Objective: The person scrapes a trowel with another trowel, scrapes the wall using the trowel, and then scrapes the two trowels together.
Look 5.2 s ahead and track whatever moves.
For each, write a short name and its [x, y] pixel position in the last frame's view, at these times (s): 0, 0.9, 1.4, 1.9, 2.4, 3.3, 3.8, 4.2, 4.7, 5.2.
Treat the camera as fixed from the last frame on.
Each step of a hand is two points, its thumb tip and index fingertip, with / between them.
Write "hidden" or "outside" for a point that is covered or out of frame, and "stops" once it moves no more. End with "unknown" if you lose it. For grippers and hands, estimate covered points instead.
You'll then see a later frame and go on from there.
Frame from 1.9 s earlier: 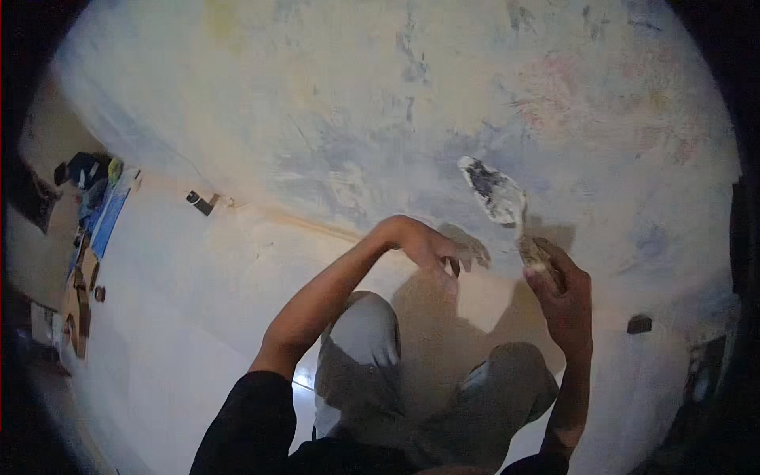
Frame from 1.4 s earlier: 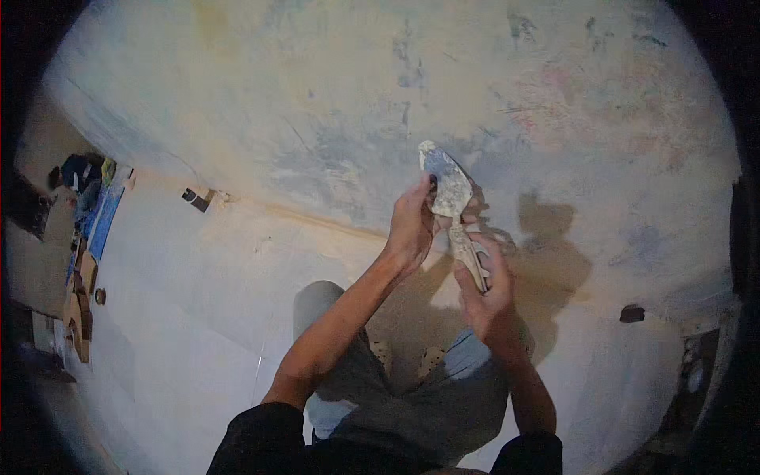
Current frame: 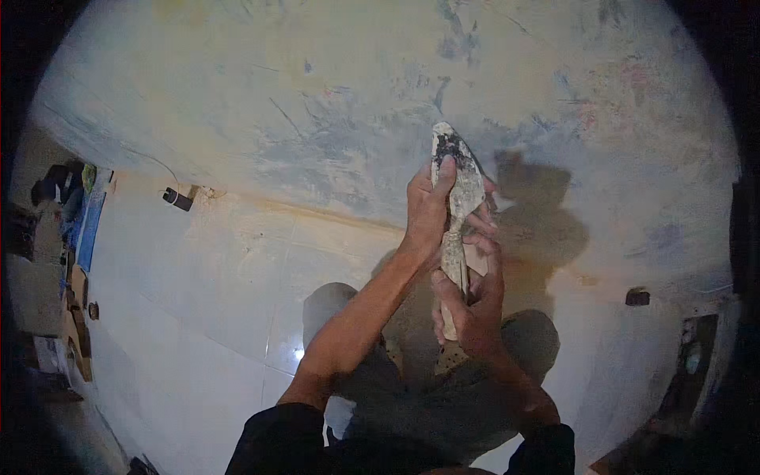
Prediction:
plaster-crusted pointed trowel: [458, 216] [458, 198] [478, 234] [479, 236] [483, 230] [486, 230] [484, 230] [478, 223] [486, 216] [479, 203]
left hand: [450, 156]/[468, 169] [442, 126]/[481, 151] [464, 173]/[485, 185] [448, 166]/[476, 172] [451, 159]/[475, 159] [453, 157]/[481, 160] [451, 158]/[476, 162] [462, 162]/[480, 166] [476, 156]/[494, 165] [464, 132]/[482, 141]
right hand: [442, 276]/[452, 246] [447, 262]/[465, 211] [468, 300]/[490, 245] [479, 335]/[496, 269] [487, 332]/[503, 269] [490, 334]/[505, 267] [488, 332]/[505, 267] [477, 298]/[479, 259] [477, 278]/[481, 244] [467, 268]/[477, 231]

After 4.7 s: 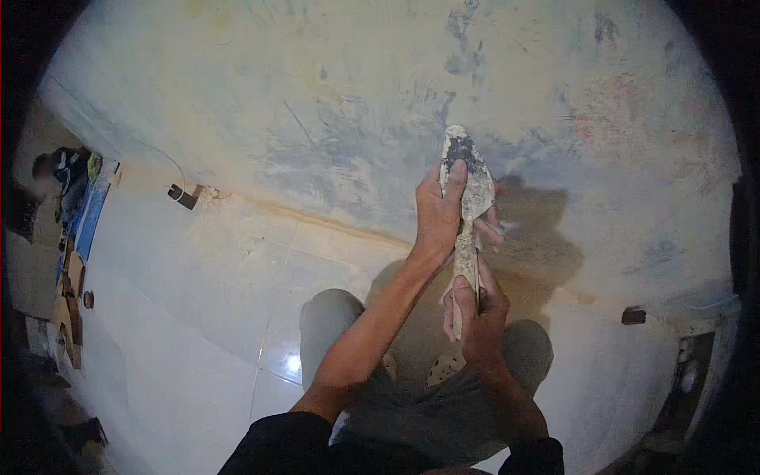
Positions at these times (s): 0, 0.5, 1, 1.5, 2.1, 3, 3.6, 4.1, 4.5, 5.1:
plaster-crusted pointed trowel: [469, 217] [463, 203] [454, 205] [454, 211] [456, 198] [453, 188] [450, 186] [452, 173] [454, 193] [462, 199]
left hand: [460, 158]/[477, 170] [451, 134]/[467, 147] [440, 141]/[453, 158] [449, 149]/[461, 165] [449, 124]/[474, 153] [436, 107]/[464, 128] [449, 106]/[472, 141] [438, 100]/[470, 132] [445, 108]/[469, 136] [443, 111]/[476, 141]
right hand: [460, 279]/[464, 249] [450, 266]/[461, 234] [435, 267]/[449, 234] [432, 274]/[442, 239] [437, 268]/[446, 231] [442, 260]/[439, 225] [442, 258]/[443, 218] [441, 255]/[445, 213] [444, 260]/[446, 220] [449, 264]/[446, 223]

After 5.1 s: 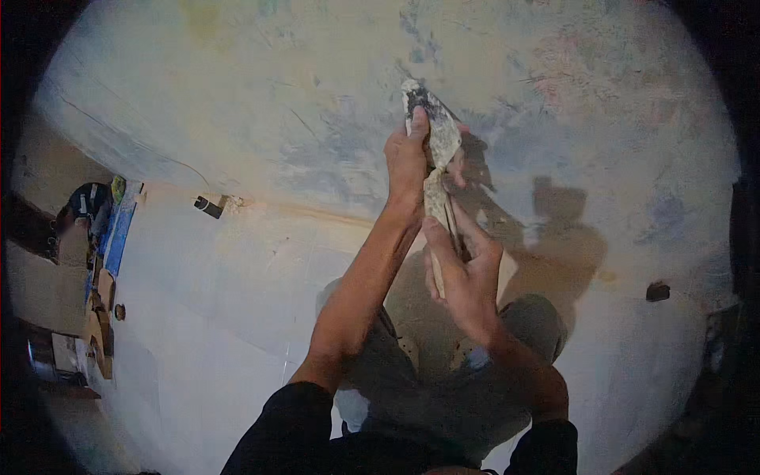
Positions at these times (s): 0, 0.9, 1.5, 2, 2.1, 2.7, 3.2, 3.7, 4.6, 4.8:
plaster-crusted pointed trowel: [438, 169] [426, 159] [430, 159] [426, 153] [436, 161] [434, 162] [428, 164] [422, 135] [426, 137] [416, 128]
left hand: [412, 99]/[449, 119] [393, 91]/[429, 104] [399, 95]/[444, 119] [389, 93]/[437, 101] [398, 95]/[441, 104] [408, 94]/[435, 113] [413, 94]/[432, 112] [405, 74]/[425, 90] [398, 70]/[437, 94] [390, 64]/[431, 84]
right hand: [428, 221]/[427, 190] [422, 207]/[425, 177] [427, 212]/[431, 180] [428, 211]/[433, 179] [426, 214]/[433, 188] [423, 217]/[427, 187] [424, 210]/[420, 186] [419, 195]/[417, 168] [419, 198]/[424, 162] [417, 189]/[421, 156]

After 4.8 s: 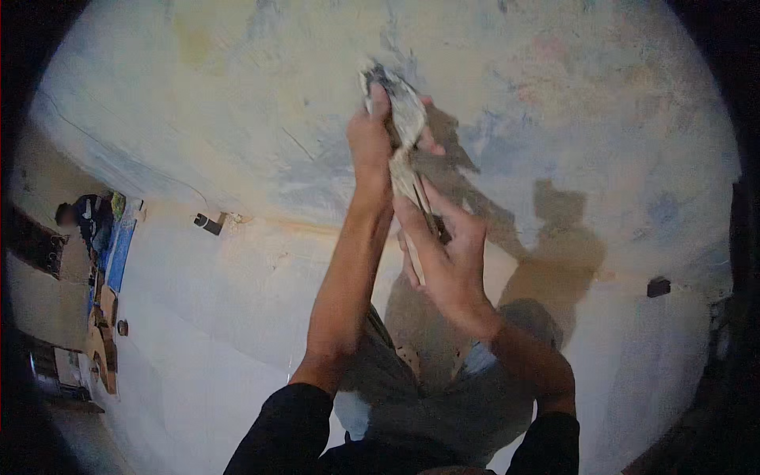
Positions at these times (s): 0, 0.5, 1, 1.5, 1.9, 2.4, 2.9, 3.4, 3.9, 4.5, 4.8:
plaster-crusted pointed trowel: [405, 148] [411, 156] [392, 125] [429, 155] [424, 139] [431, 146] [423, 136] [420, 140] [431, 148] [422, 150] [417, 137]
left hand: [379, 88]/[419, 105] [379, 85]/[415, 103] [365, 61]/[403, 81] [401, 87]/[425, 107] [397, 72]/[430, 98] [395, 71]/[433, 94] [394, 65]/[424, 88] [393, 61]/[423, 86] [398, 70]/[438, 92] [383, 75]/[428, 96] [379, 67]/[423, 81]
right hand: [406, 207]/[410, 175] [407, 207]/[406, 177] [398, 193]/[392, 168] [426, 209]/[415, 185] [430, 201]/[421, 172] [433, 200]/[423, 171] [427, 192]/[416, 166] [424, 200]/[414, 171] [429, 207]/[418, 179] [429, 210]/[422, 177] [430, 195]/[418, 164]

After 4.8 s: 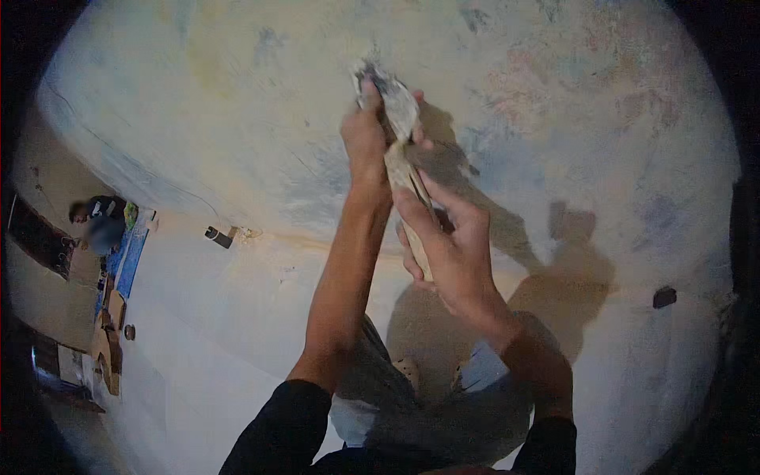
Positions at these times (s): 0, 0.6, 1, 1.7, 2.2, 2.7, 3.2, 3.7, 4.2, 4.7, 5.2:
plaster-crusted pointed trowel: [400, 144] [411, 140] [413, 140] [437, 177] [422, 151] [430, 155] [446, 153] [437, 159] [437, 157] stops
left hand: [367, 82]/[408, 93] [377, 70]/[412, 88] [388, 77]/[419, 97] [410, 113]/[435, 128] [402, 87]/[425, 106] [407, 89]/[432, 110] [411, 89]/[439, 109] [404, 97]/[432, 115] [401, 86]/[428, 105] [403, 90]/[432, 110] [403, 82]/[430, 103]
right hand: [406, 192]/[401, 168] [418, 192]/[404, 179] [420, 194]/[406, 175] [436, 231]/[429, 229] [430, 222]/[425, 206] [435, 220]/[435, 200] [457, 219]/[456, 196] [447, 224]/[448, 206] [442, 220]/[444, 204] [439, 217]/[437, 200] [437, 213]/[436, 199]

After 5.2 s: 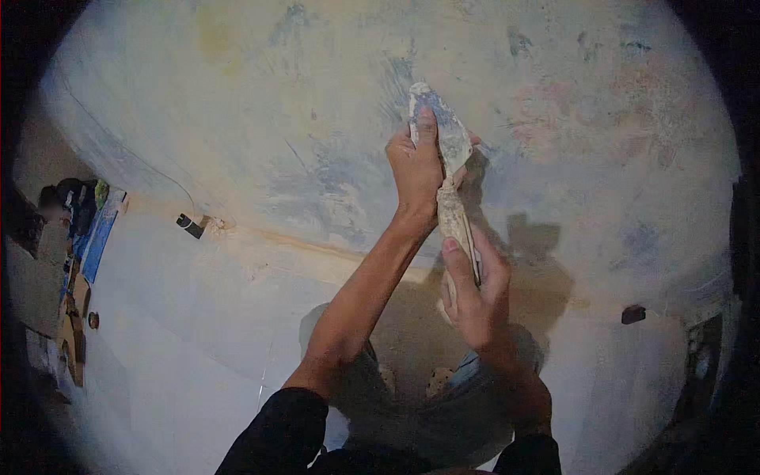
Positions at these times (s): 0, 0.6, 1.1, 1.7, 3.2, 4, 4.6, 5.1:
plaster-crusted pointed trowel: [449, 177] [449, 162] [451, 174] [448, 166] [450, 179] [466, 183] [471, 178] [461, 154]
left hand: [428, 101]/[448, 126] [430, 87]/[448, 115] [430, 97]/[447, 118] [436, 90]/[449, 110] [430, 108]/[453, 131] [445, 104]/[459, 119] [453, 95]/[462, 113] [445, 80]/[456, 101]
right hand: [450, 238]/[443, 221] [448, 227]/[437, 210] [452, 233]/[434, 222] [450, 229]/[435, 212] [451, 240]/[444, 226] [465, 240]/[453, 231] [471, 235]/[455, 223] [474, 203]/[455, 200]

